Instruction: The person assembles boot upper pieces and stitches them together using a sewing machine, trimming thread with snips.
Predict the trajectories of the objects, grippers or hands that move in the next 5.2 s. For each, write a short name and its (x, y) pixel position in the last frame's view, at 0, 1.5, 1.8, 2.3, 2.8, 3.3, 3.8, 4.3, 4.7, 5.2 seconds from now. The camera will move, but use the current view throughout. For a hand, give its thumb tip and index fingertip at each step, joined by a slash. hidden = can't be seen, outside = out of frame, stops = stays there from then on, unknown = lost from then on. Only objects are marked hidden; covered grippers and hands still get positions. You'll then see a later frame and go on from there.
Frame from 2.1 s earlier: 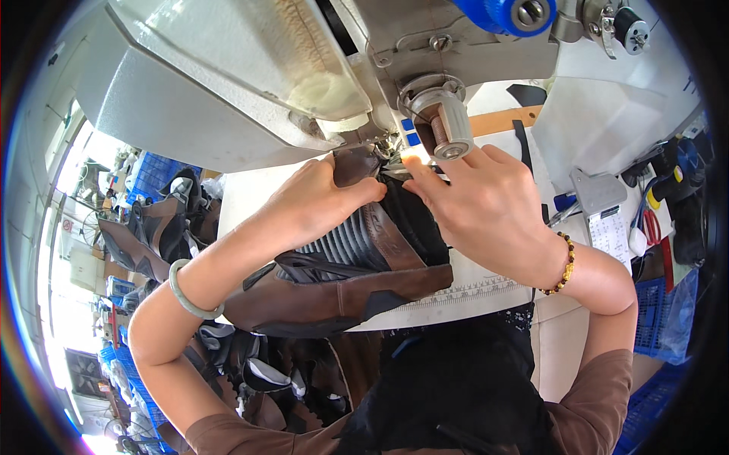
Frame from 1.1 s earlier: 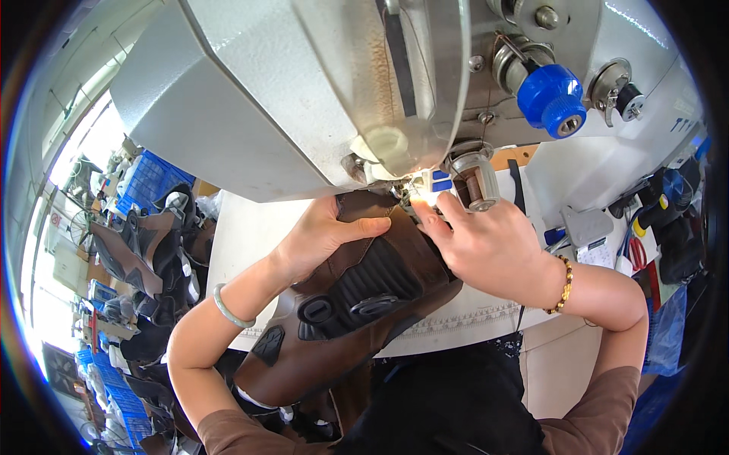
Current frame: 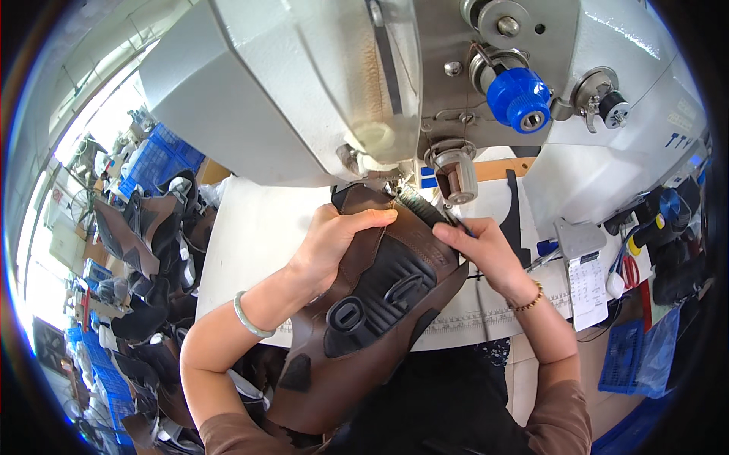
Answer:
brown and black leather boot upper: (370, 298) (410, 299) (410, 298) (405, 297) (390, 295) (346, 270) (342, 263) (341, 263) (346, 268) (347, 267)
blue-handled thread snips: (458, 224) hidden hidden hidden hidden (449, 228) (451, 232) (450, 232) (455, 225) (488, 273)
left hand: (388, 217)/(388, 225) (402, 212)/(404, 208) (402, 207)/(406, 209) (404, 205)/(404, 202) (402, 206)/(398, 196) (390, 209)/(390, 204) (387, 208)/(393, 204) (391, 203)/(397, 214) (386, 199)/(393, 209) (351, 194)/(357, 202)
right hand: (438, 233)/(443, 234) (445, 206)/(447, 205) (446, 201)/(445, 199) (445, 197)/(445, 198) (444, 204)/(441, 208) (419, 234)/(413, 233) (417, 232)/(412, 227) (418, 226)/(419, 231) (422, 223)/(426, 226) (485, 279)/(494, 261)

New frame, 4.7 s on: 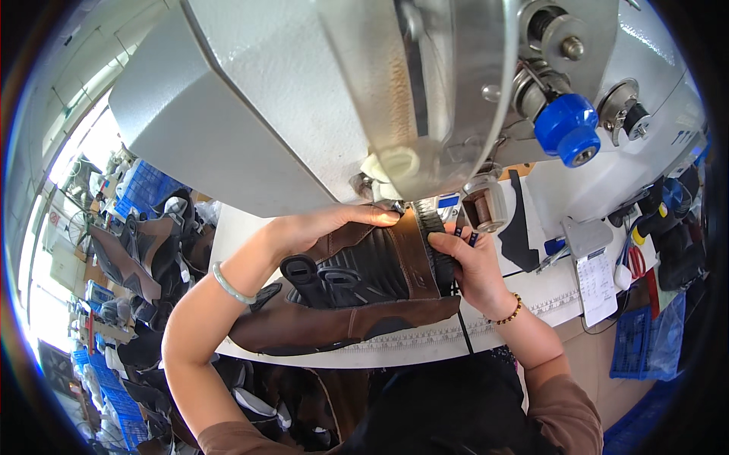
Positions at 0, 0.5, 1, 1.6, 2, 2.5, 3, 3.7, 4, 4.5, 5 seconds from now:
brown and black leather boot upper: (355, 288) (357, 286) (343, 286) (357, 293) (344, 278) (338, 283) (341, 287) (337, 285) stops
blue-handled thread snips: (466, 235) (498, 278) (510, 301) stops
left hand: (393, 215)/(400, 222) (355, 211)/(361, 218) (415, 327)/(411, 301) (394, 249)/(395, 230) (411, 271)/(407, 235) (414, 275)/(410, 240) (407, 267)/(412, 235) (402, 256)/(409, 229) (402, 257)/(410, 230) (399, 256)/(407, 232) (390, 259)/(399, 232)
right hand: (432, 236)/(436, 239) (495, 284)/(503, 266) (410, 262)/(405, 257) (418, 237)/(405, 236) (420, 262)/(412, 249) (411, 279)/(405, 260) (419, 280)/(413, 266) (414, 279)/(405, 261) (414, 278)/(405, 260) (415, 268)/(406, 252) (422, 259)/(410, 238)

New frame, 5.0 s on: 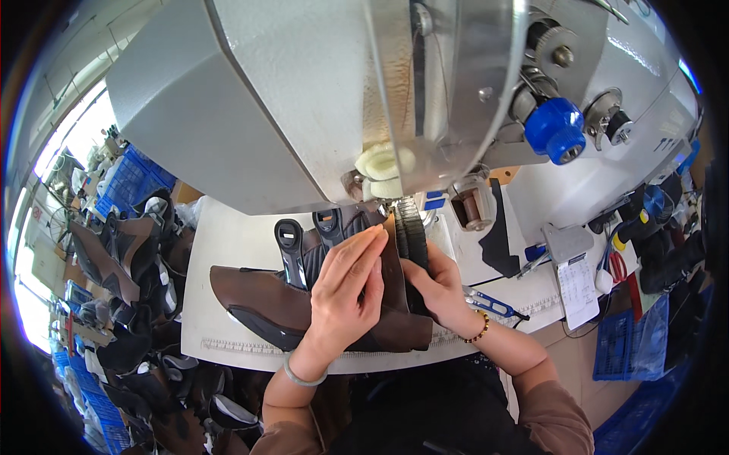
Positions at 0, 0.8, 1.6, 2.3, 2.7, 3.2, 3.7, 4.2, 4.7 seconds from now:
right hand: (405, 263)/(393, 243) (399, 270)/(392, 256) (404, 281)/(394, 265) (406, 289)/(398, 275) (401, 272)/(393, 256) (404, 276)/(394, 260) (402, 272)/(393, 256) (403, 280)/(396, 261) (405, 275)/(398, 256)

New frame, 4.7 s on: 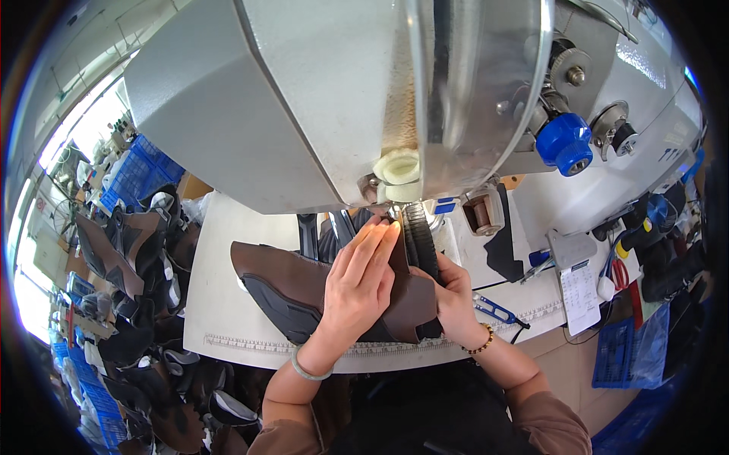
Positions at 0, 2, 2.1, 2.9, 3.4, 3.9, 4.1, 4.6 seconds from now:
brown and black leather boot upper: (327, 276) (356, 287) (354, 287) (352, 287) stops
left hand: (378, 264)/(393, 231) (365, 229)/(328, 197) (376, 230)/(352, 212) (387, 232)/(368, 218) (382, 232)/(367, 209) (385, 235)/(369, 214) (383, 233)/(372, 212) (385, 234)/(363, 215)

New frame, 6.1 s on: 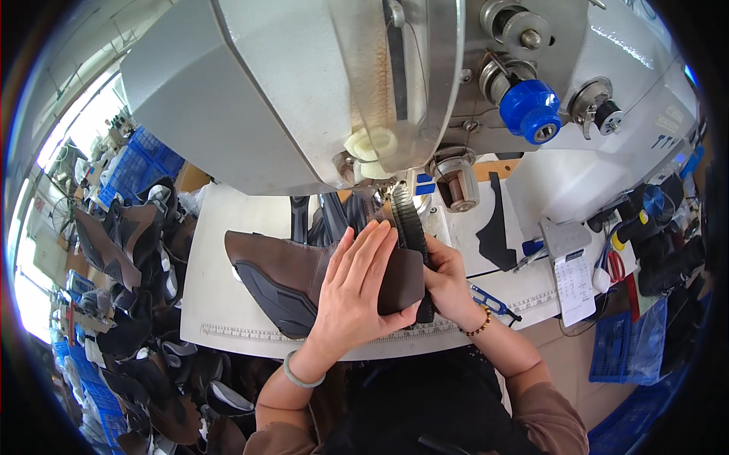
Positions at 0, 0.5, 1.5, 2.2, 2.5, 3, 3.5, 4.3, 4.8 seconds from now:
brown and black leather boot upper: (325, 268) (327, 266) (326, 263) (324, 255) (324, 256) (326, 258) (323, 258) (323, 256) (330, 255)
blue-handled thread snips: (492, 301) (492, 301) (492, 301) (492, 301) (492, 301) (492, 301) (492, 301) (492, 301) (473, 288)
left hand: (408, 297)/(390, 232) (416, 296)/(393, 232) (408, 282)/(394, 230) (409, 280)/(387, 224) (405, 273)/(383, 230) (388, 266)/(374, 249) (391, 268)/(379, 236) (395, 284)/(398, 236) (385, 262)/(362, 246)
right hand: (405, 261)/(395, 241) (405, 265)/(396, 241) (399, 267)/(391, 249) (398, 264)/(391, 242) (404, 253)/(417, 221) (402, 248)/(398, 221) (406, 258)/(399, 228) (402, 275)/(405, 240) (473, 295)/(478, 281)

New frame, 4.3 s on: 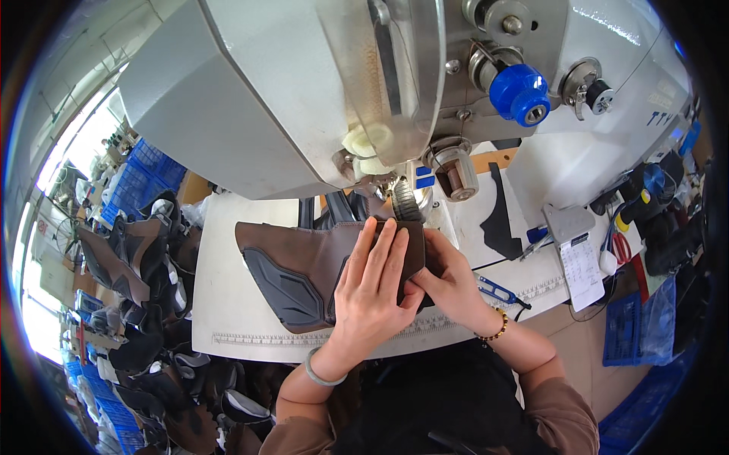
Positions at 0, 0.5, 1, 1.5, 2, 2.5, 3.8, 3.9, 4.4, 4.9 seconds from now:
blue-handled thread snips: (498, 291) (479, 278) (449, 228) (430, 226) (415, 218) (433, 228) (490, 292) (496, 286) stops
left hand: (402, 280)/(402, 232) (391, 258)/(367, 244) (383, 258)/(359, 242) (393, 261)/(381, 235) (390, 272)/(393, 238) (380, 258)/(360, 236) (396, 274)/(402, 238) (396, 270)/(404, 238) (408, 267)/(404, 236) (410, 267)/(406, 237)
right hand: (409, 270)/(409, 236) (481, 287)/(485, 272) (442, 240)/(447, 212) (423, 237)/(441, 218) (439, 233)/(440, 219) (431, 245)/(439, 217) (480, 306)/(498, 283) (470, 300)/(484, 267) (402, 282)/(394, 245) (407, 290)/(398, 263)

